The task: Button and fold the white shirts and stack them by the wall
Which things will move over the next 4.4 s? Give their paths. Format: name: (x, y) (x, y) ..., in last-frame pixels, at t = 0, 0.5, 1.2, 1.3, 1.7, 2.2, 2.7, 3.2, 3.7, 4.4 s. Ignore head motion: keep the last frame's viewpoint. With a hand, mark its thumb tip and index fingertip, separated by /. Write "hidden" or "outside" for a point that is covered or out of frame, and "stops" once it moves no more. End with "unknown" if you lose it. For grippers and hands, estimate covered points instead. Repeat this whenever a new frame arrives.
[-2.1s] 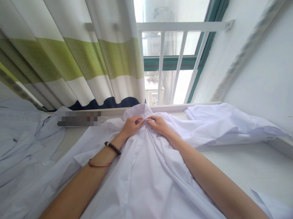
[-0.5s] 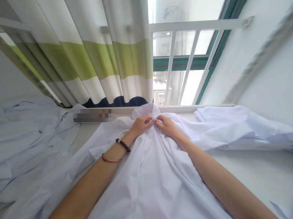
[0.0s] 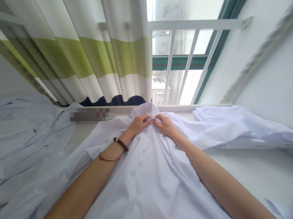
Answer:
left hand: (152, 120)/(152, 120) (152, 120)/(152, 120) (152, 118)/(149, 118) (152, 118)/(150, 118) (151, 119)/(150, 118) (152, 121)/(150, 121) (150, 122)/(149, 122) (149, 122)/(149, 122) (142, 113)/(142, 107) (150, 118)/(151, 119)

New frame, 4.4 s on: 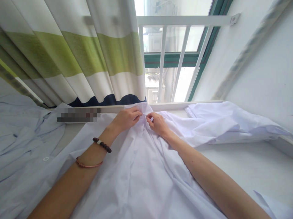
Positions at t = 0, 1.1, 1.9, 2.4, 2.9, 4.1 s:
right hand: (147, 119)/(146, 119) (145, 121)/(144, 121) (140, 127)/(145, 121) (149, 121)/(146, 119) stops

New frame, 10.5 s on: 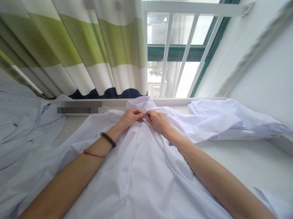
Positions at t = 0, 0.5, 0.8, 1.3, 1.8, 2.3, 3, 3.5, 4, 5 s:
white button-up shirt: (145, 161) (145, 160) (145, 160) (145, 158) (146, 152) (146, 141) (143, 142) (141, 143) (141, 144) (143, 146)
left hand: (145, 115)/(144, 116) (144, 114)/(144, 114) (145, 116)/(144, 115) (146, 115)/(145, 115) (140, 108)/(142, 104) (131, 93)/(131, 92) (138, 110)/(142, 105) (139, 107)/(140, 100) (139, 103)/(139, 97) (140, 112)/(141, 112)
right hand: (147, 116)/(148, 116) (147, 115)/(147, 117) (147, 116)/(147, 116) (147, 114)/(147, 118) (152, 108)/(156, 100) (160, 83)/(160, 86) (150, 105)/(150, 95) (145, 105)/(148, 98) (146, 105)/(149, 97) (146, 112)/(149, 114)

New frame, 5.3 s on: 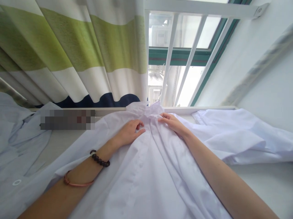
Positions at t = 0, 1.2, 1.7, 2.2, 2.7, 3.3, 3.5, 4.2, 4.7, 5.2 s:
right hand: (157, 120)/(159, 121) (154, 127)/(155, 129) (152, 132)/(159, 131) (162, 121)/(166, 121) (150, 134)/(155, 136) (150, 137)/(151, 135) (149, 136)/(151, 136) (148, 136)/(150, 136) (149, 133)/(151, 133) (149, 135)/(152, 136)

